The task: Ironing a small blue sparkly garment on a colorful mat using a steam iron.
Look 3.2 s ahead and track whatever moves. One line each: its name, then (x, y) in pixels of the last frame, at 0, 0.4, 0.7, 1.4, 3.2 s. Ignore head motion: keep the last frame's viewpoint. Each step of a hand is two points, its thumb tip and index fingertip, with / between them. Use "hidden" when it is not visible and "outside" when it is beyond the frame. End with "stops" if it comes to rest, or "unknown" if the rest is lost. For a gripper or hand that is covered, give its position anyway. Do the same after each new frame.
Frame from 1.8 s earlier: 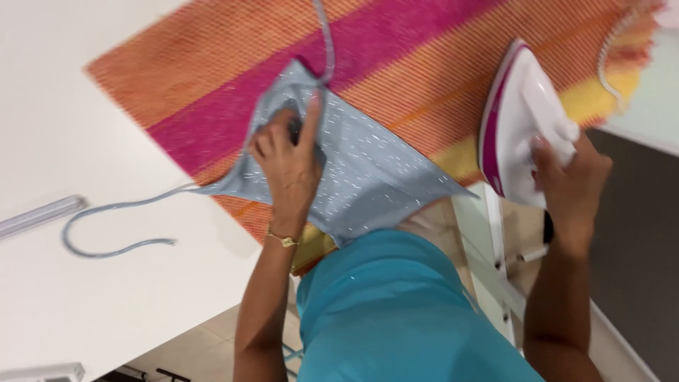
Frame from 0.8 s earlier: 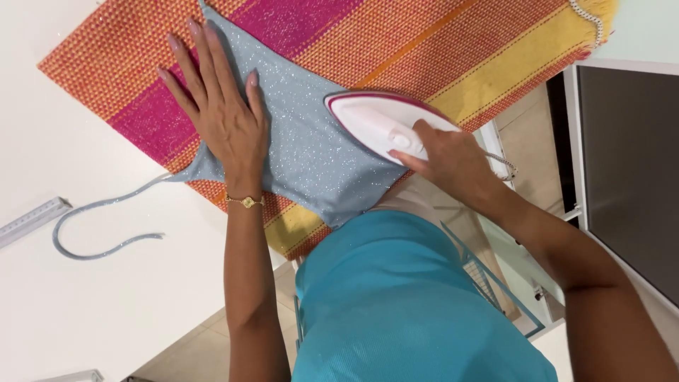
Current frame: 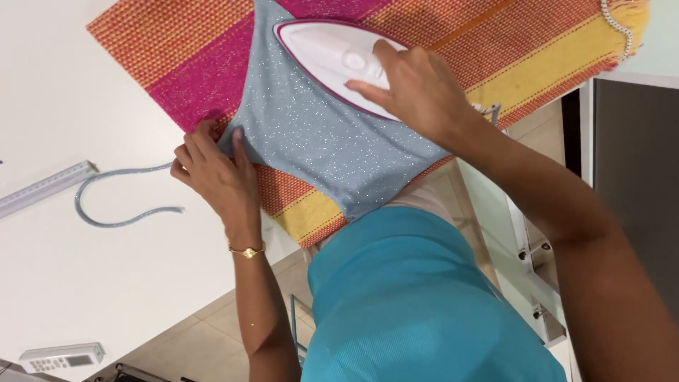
white and magenta steam iron: (345, 66) (341, 51) (337, 50) (491, 40) (520, 40)
blue sparkly garment with ties: (318, 133) (318, 133) (317, 132) (342, 125) (257, 117)
left hand: (234, 128)/(212, 120) (206, 136)/(204, 141) (204, 139)/(199, 149) (247, 43)/(237, 37) (108, 174)/(87, 173)
right hand: (353, 83)/(381, 55) (350, 73)/(376, 44) (350, 66)/(378, 38) (482, 69)/(489, 56) unknown

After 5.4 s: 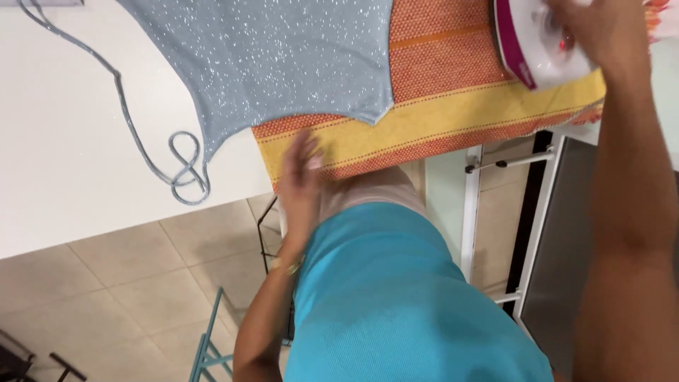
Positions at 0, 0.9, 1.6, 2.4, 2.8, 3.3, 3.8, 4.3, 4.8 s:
white and magenta steam iron: (543, 40) (333, 125) (329, 108) (325, 113) (330, 101) (378, 118) (502, 98) (511, 93) (511, 93)
blue sparkly garment with ties: (281, 58) (278, 58) (276, 53) (278, 54) (267, 51) (278, 60) (282, 64) (269, 44) outside
left hand: (316, 163)/(298, 134) (203, 146)/(198, 155) (201, 152)/(196, 159) (203, 151)/(196, 158) (201, 147)/(196, 157) (196, 147)/(194, 156) (200, 147)/(201, 154) (206, 137)/(192, 169) outside/(25, 8)
right hand: outside (338, 147)/(355, 128) (338, 133)/(359, 114) (338, 136)/(357, 116) (338, 122)/(362, 103) (382, 137)/(405, 123) (508, 94)/(537, 96) (365, 97)/(382, 99) outside

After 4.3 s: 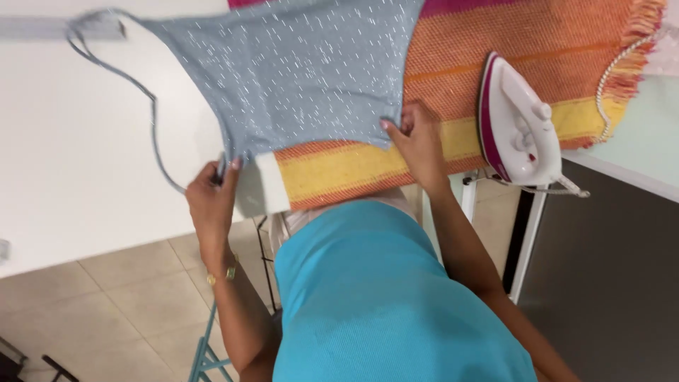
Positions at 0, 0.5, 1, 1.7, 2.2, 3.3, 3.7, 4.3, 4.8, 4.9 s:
white and magenta steam iron: (520, 125) (520, 125) (520, 125) (486, 111) (390, 75) (357, 119) (344, 114) (351, 134) (344, 131) (351, 138)
blue sparkly garment with ties: (297, 74) outside (362, 27) (364, 32) (336, 15) (344, 31) (358, 45) (356, 62) (378, 84) (378, 84)
left hand: (236, 160)/(222, 190) (107, 51)/(123, 75) (355, 149)/(355, 145) (353, 136)/(357, 149) (349, 143)/(355, 152) (345, 154)/(351, 161) (346, 166)/(353, 173) (342, 217)/(346, 211) (321, 227)/(312, 214) (339, 207)/(327, 199)
right hand: (382, 122)/(398, 124) outside outside (500, 131)/(509, 126) (399, 94)/(419, 77) (372, 131)/(390, 126) (359, 132)/(377, 127) (360, 152)/(381, 141) (355, 149)/(370, 131) (360, 155)/(380, 142)

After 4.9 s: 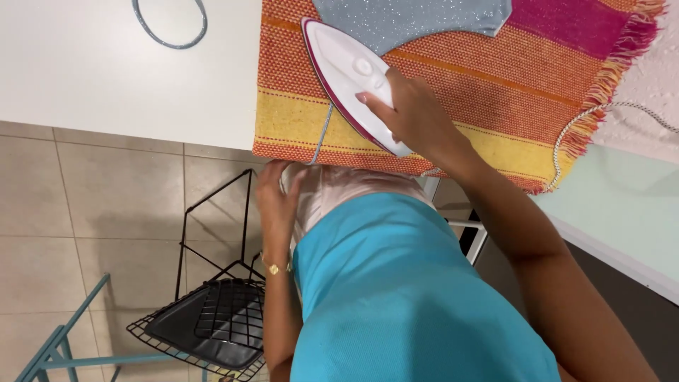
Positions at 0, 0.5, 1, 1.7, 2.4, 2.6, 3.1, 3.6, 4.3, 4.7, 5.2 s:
white and magenta steam iron: (352, 81) (343, 68) (350, 80) (396, 57) (374, 39) (373, 37) (383, 39) (398, 31) (419, 25) (431, 31) (473, 115)
blue sparkly garment with ties: (403, 17) (401, 18) (398, 4) outside outside outside outside outside outside outside outside
left hand: (305, 171)/(294, 160) (315, 178)/(311, 172) (312, 175)/(308, 175) (339, 113)/(329, 108) (337, 101)/(339, 119) (337, 101)/(339, 119) (338, 98)/(340, 117) (339, 98)/(340, 118) (338, 98)/(340, 118) (341, 101)/(335, 124) (371, 99)/(372, 83)
right hand: (359, 96)/(379, 97) (351, 86)/(374, 79) (360, 95)/(379, 97) (397, 68)/(413, 74) (381, 50)/(396, 65) (378, 46)/(394, 62) (392, 46)/(411, 55) (408, 37)/(426, 48) (427, 20)/(442, 30) (441, 27)/(451, 40) (488, 120)/(491, 139)

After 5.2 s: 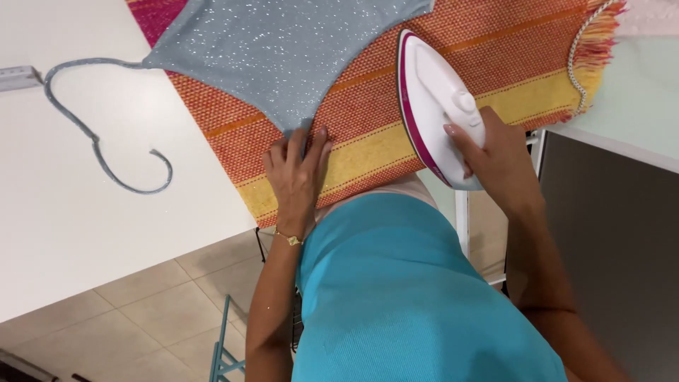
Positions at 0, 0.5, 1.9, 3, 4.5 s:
white and magenta steam iron: (440, 108) (355, 76) (393, 45) (357, 57) (421, 46)
blue sparkly garment with ties: (286, 45) (269, 33) (272, 32) (268, 17) (292, 14)
left hand: (332, 144)/(327, 130) (344, 122)/(316, 84) (343, 120)/(327, 86) (326, 119)/(301, 88) (329, 120)/(318, 86)
right hand: (450, 123)/(467, 129) (369, 98)/(390, 90) (399, 49)/(417, 44) (372, 74)/(394, 55) (433, 46)/(449, 48)

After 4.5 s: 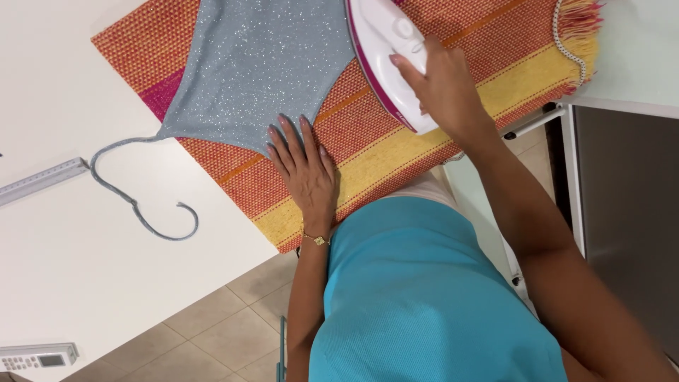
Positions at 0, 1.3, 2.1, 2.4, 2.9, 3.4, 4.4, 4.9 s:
white and magenta steam iron: (393, 58) (535, 34) stops
blue sparkly garment with ties: (265, 64) (279, 42) (318, 125) (331, 146) (341, 135) (357, 135) (341, 122) (336, 120)
left hand: (319, 146)/(301, 119) (281, 160)/(292, 171) (320, 226)/(323, 230) (325, 247)/(319, 246) (352, 118)/(332, 83) (359, 53)/(344, 15) (397, 122)/(416, 102) (394, 122)/(418, 106)
right hand: (396, 60)/(415, 56) (379, 31)/(379, 39) (412, 111)/(413, 114) (428, 127)/(430, 123) outside (423, 94)/(428, 85) (415, 139)/(404, 133) (416, 124)/(412, 114)

